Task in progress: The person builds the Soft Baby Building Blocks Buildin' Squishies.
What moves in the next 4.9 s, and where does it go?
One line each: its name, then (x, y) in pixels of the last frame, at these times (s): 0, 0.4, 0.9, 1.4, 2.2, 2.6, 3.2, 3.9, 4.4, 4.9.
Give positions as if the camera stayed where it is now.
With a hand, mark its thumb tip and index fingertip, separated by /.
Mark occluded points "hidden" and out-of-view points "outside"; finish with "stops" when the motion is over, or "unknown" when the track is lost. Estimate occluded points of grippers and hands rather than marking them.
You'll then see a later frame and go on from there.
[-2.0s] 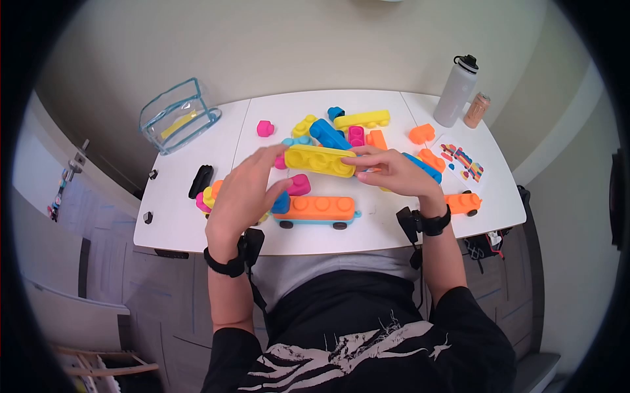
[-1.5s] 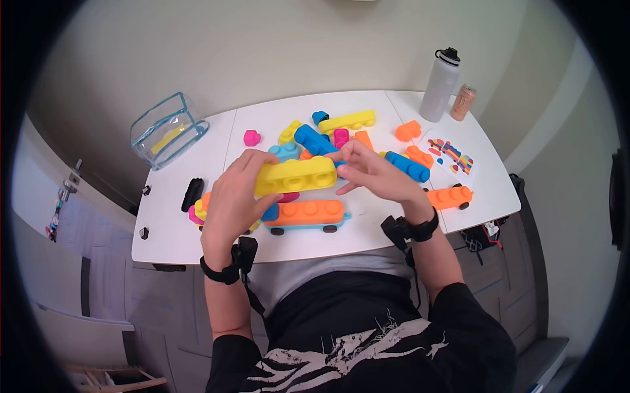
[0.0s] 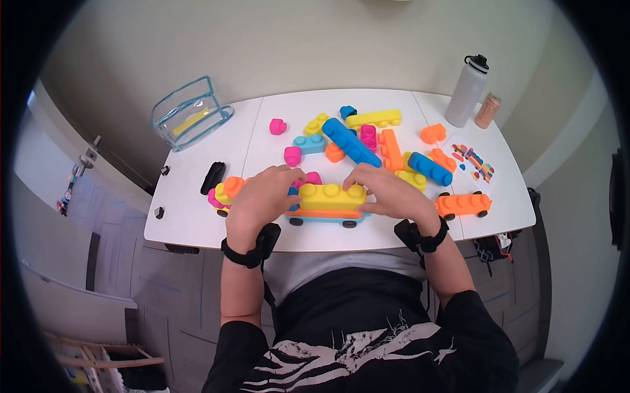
yellow three-stud block: (331, 196) (323, 200) (312, 202) stops
pink two-stud block: (309, 179) (309, 179) (309, 179) (300, 179) (262, 188) (275, 188) (276, 189) (273, 191) (281, 192) (290, 194)
pink two-stud block: (368, 137) (368, 137) (368, 137) (368, 137) (368, 137) (368, 137) (368, 137) (369, 135) (321, 162) (315, 191)
left hand: (297, 196)/(301, 178) (287, 200)/(288, 184) (268, 199)/(271, 175) (269, 190)/(268, 169) (265, 195)/(268, 172) (271, 200)/(274, 174) (272, 203)/(274, 173) (275, 199)/(272, 176) (309, 180)/(307, 143) (302, 201)/(308, 174)
right hand: (359, 205)/(348, 185) (348, 211)/(335, 189) (324, 179)/(312, 165) (319, 182)/(311, 169) (317, 199)/(310, 177) (326, 204)/(317, 186) (336, 171)/(330, 154) (380, 140)/(376, 133) (349, 159)/(341, 153) (335, 198)/(328, 174)

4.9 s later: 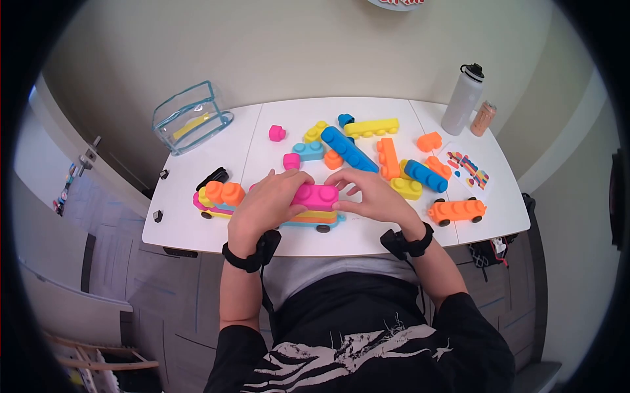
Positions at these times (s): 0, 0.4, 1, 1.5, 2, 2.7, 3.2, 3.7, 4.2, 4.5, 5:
pink two-stud block: (315, 196) (317, 197) (340, 203) stops
long blue four-stud block: (349, 150) (349, 150) (353, 151) (352, 152) (335, 147) (309, 187) stops
orange single-stud block: (333, 159) (333, 159) (333, 159) (333, 159) (333, 159) (333, 159) (333, 159) (333, 158) (315, 172) (294, 167) (262, 173)
left hand: (301, 207)/(308, 181) (299, 210)/(304, 185) (297, 204)/(298, 171) (298, 207)/(296, 185) (275, 185)/(272, 155) (263, 193)/(265, 169) (262, 195)/(260, 167) (260, 193)/(259, 165) (311, 193)/(307, 146) (291, 183)/(293, 144) (260, 184)/(262, 154)
right hand: (334, 204)/(327, 181) (333, 204)/(327, 184) (365, 180)/(363, 165) (370, 177)/(365, 164) (369, 166)/(366, 152) (345, 194)/(337, 178) (345, 155)/(339, 143) (340, 156)/(333, 148) (325, 180)/(320, 147) (327, 193)/(322, 158) (348, 193)/(347, 172)

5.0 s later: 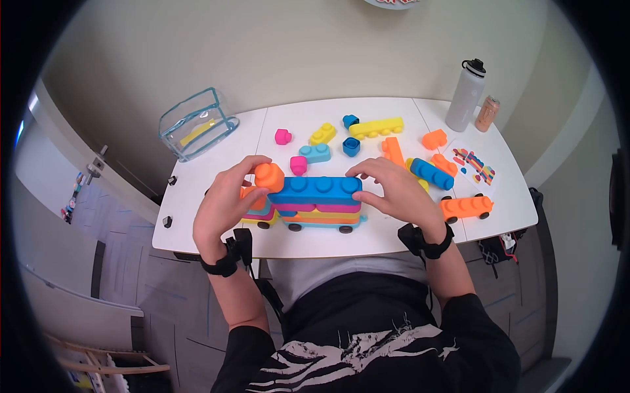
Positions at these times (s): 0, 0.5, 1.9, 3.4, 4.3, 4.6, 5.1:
long blue four-stud block: (315, 190) (315, 190) (314, 189) (292, 188) (280, 189) stops
orange single-stud block: (269, 177) (273, 181) hidden (243, 173) (227, 176) stops
block train with light blue wheeled base: (321, 222) (321, 222) (315, 222) (300, 221) (285, 220) stops
orange wheeled base: (466, 207) (466, 207) (423, 218) (389, 212) (372, 217) stops
left hand: (268, 187)/(268, 158) (268, 195)/(269, 162) (293, 180)/(296, 152) (282, 192)/(283, 162) (270, 188)/(271, 159) stops
right hand: (355, 193)/(353, 173) (364, 195)/(363, 170) (420, 226)/(411, 208) (382, 220)/(375, 207) (443, 184)/(441, 166) (442, 182)/(441, 165) (432, 180)/(436, 160)

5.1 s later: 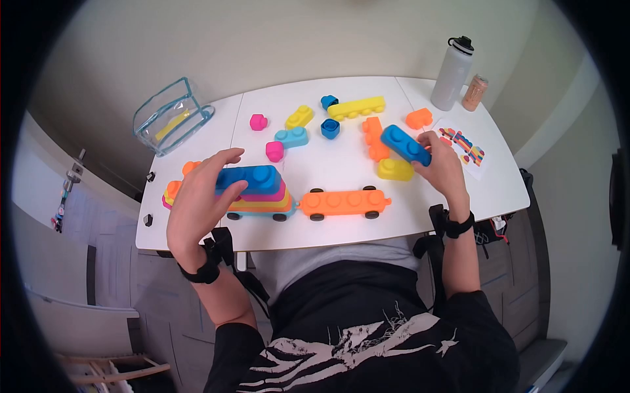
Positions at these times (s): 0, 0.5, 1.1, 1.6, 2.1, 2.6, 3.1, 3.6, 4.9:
blue three-stud block: (407, 145) (329, 196) (335, 197) (341, 197) stops
yellow single-stud block: hidden (415, 150) (415, 150) (415, 150) (413, 151) (412, 146) (374, 190) stops
left hand: (240, 182)/(239, 149) (249, 189)/(249, 156) (251, 191)/(248, 156) (247, 190)/(244, 155) (250, 189)/(248, 155) (250, 186)/(250, 152) (258, 189)/(258, 155) (256, 189)/(256, 155) (252, 190)/(251, 154)
right hand: (417, 161)/(420, 140) (349, 201)/(338, 183) (344, 205)/(333, 185) (380, 178)/(374, 149) (413, 157)/(414, 141) (414, 148)/(416, 136) (381, 194)/(376, 179) (378, 197)/(372, 183) (436, 151)/(436, 140)

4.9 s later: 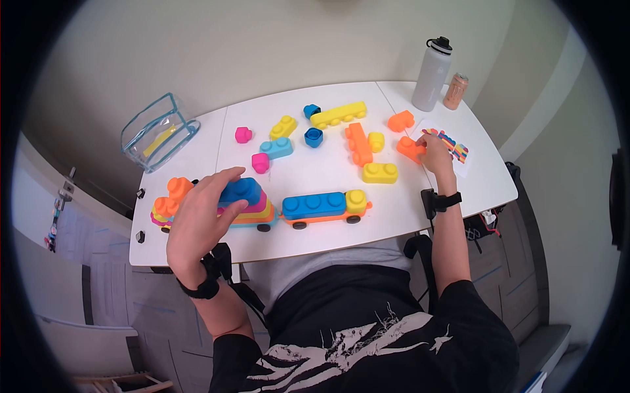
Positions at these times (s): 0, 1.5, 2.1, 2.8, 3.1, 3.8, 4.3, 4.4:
orange two-stud block: (411, 149) (305, 198) stops
orange two-stud block: (401, 121) (401, 121) (397, 123) (395, 119) (396, 102) (355, 167) (341, 195) (340, 196)
right hand: (420, 152)/(419, 141) (325, 198)/(308, 177) (403, 123)/(396, 113) (398, 123)/(399, 110) (392, 109)/(398, 92) (362, 167)/(360, 155) (342, 191)/(335, 181) (340, 194)/(336, 183)

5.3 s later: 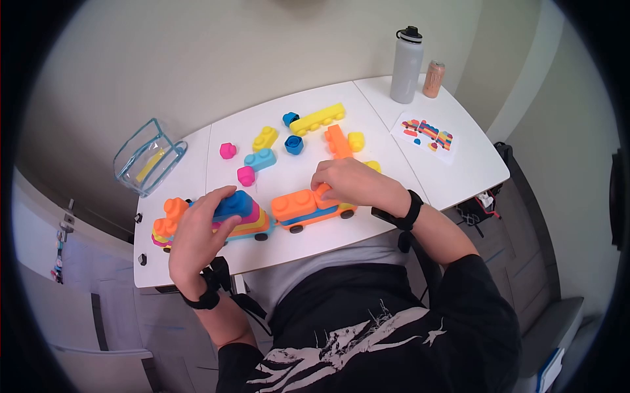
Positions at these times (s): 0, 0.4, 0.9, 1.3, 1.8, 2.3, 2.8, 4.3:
yellow two-stud block: (372, 167) (372, 167) (372, 167) (364, 171) (348, 151) (261, 201) (268, 201) (286, 200)
left hand: (238, 217)/(232, 186) (237, 210)/(237, 188) (247, 215)/(248, 192) (249, 216)/(246, 191) (245, 214)/(242, 188) (243, 217)/(241, 191) (259, 222)/(260, 194) (285, 227)/(283, 195)
right hand: (326, 195)/(319, 186) (347, 177)/(331, 163) (380, 170)/(372, 157) (376, 170)/(369, 159) (375, 152)/(370, 139) (298, 191)/(289, 177) (297, 192)/(289, 179) (360, 146)/(350, 130)

